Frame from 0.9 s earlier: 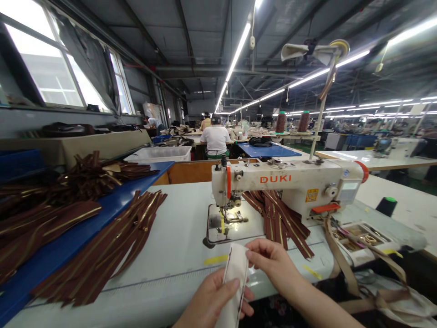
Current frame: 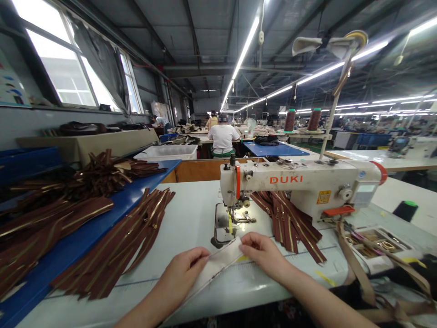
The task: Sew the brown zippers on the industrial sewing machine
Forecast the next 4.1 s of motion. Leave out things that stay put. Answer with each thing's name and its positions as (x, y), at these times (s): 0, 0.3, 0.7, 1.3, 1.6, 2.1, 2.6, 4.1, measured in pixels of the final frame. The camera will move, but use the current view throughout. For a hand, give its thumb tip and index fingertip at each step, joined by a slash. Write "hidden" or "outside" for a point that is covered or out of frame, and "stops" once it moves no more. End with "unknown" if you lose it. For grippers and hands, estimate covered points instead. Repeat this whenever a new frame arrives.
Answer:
white fabric strip: (212, 269) (219, 270) (216, 247) (222, 240) (229, 231) (230, 229) (229, 226) (228, 217)
left hand: (210, 258)/(214, 266) (214, 261)/(214, 269) (210, 236)/(212, 241) (221, 244)/(223, 232) (224, 229)/(230, 220) (225, 222)/(231, 216) (228, 232)/(234, 227) (225, 228)/(231, 226)
right hand: (239, 248)/(241, 251) (238, 249)/(238, 254) (245, 256)/(243, 262) (238, 256)/(235, 255) (237, 243)/(235, 244) (235, 236)/(232, 234) (235, 238)/(232, 237) (236, 235)/(232, 232)

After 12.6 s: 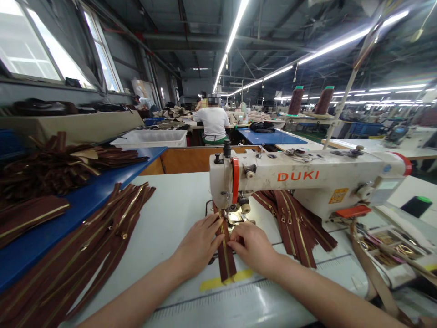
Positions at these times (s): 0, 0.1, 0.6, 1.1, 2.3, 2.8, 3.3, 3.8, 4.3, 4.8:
left hand: (222, 234)/(224, 221) (221, 235)/(224, 221) (222, 242)/(225, 225) (221, 242)/(226, 225) (221, 241)/(227, 231) (222, 238)/(227, 228) (223, 238)/(227, 228) (224, 241)/(227, 230) (227, 245)/(229, 229) (228, 243)/(229, 227)
right hand: (231, 243)/(234, 246) (231, 243)/(234, 246) (233, 242)/(232, 244) (231, 239)/(228, 238) (227, 241)/(228, 244) (243, 214)/(241, 217) (223, 213)/(223, 214) (224, 215)/(222, 210) (226, 211)/(222, 210) unknown

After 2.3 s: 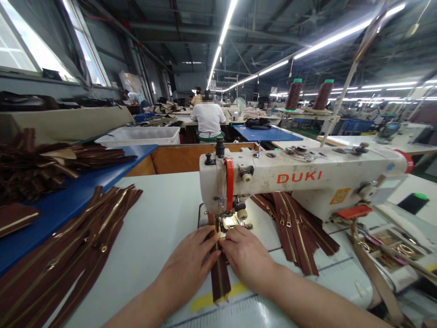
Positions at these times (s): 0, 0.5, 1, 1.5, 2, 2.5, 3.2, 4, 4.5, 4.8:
brown zipper with gold teeth: (217, 246) (217, 242) (218, 242) (219, 243) (221, 242) stops
left hand: (215, 250)/(221, 238) (216, 247)/(222, 234) (217, 247)/(221, 235) (219, 250)/(222, 236) (221, 254)/(223, 236) (223, 253)/(224, 233) (222, 254)/(223, 236) stops
right hand: (221, 249)/(222, 253) (240, 218)/(237, 222) (217, 218)/(217, 218) (218, 220)/(216, 214) (220, 216)/(216, 215) unknown

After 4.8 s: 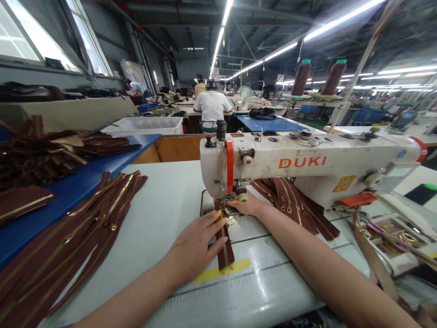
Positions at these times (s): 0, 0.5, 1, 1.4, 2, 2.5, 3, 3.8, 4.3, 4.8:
brown zipper with gold teeth: (221, 221) (221, 221) (222, 222) (222, 220) (222, 229) (222, 229) (223, 228) (222, 220) (220, 216) (221, 206)
left hand: (224, 237)/(224, 221) (224, 238)/(225, 221) (223, 237)/(226, 221) (224, 243)/(226, 224) (224, 278)/(234, 263) (222, 279)/(235, 266) (222, 273)/(236, 260) (222, 276)/(235, 262) (223, 266)/(234, 254) (224, 236)/(230, 228)
right hand: (219, 202)/(217, 200) (235, 203)/(231, 208) (229, 235)/(226, 237) (234, 240)/(230, 243) (240, 265)/(233, 270) (239, 271)/(232, 267) (240, 276)/(232, 270) (228, 234)/(228, 237) (227, 231)/(229, 235) (228, 224)/(229, 225)

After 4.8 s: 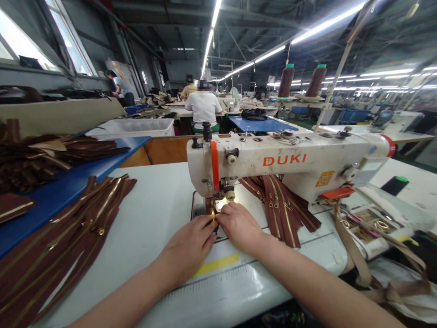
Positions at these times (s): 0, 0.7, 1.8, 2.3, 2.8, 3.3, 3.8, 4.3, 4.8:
brown zipper with gold teeth: (212, 206) (211, 204) (202, 211) (195, 217) (156, 242) (123, 295) (102, 294) (126, 277) (128, 276)
left hand: (214, 234)/(220, 226) (211, 232)/(214, 221) (198, 242)/(205, 230) (191, 234)/(208, 226) (202, 255)/(208, 251) outside (178, 266)/(198, 248) (201, 238)/(206, 243) (197, 238)/(205, 242)
right hand: (219, 223)/(219, 224) (219, 224)/(218, 224) (223, 220)/(220, 226) (222, 228)/(219, 234) (217, 252)/(214, 253) (199, 238)/(203, 241) (201, 229)/(202, 232) (227, 231)/(215, 231) (218, 227)/(215, 232)

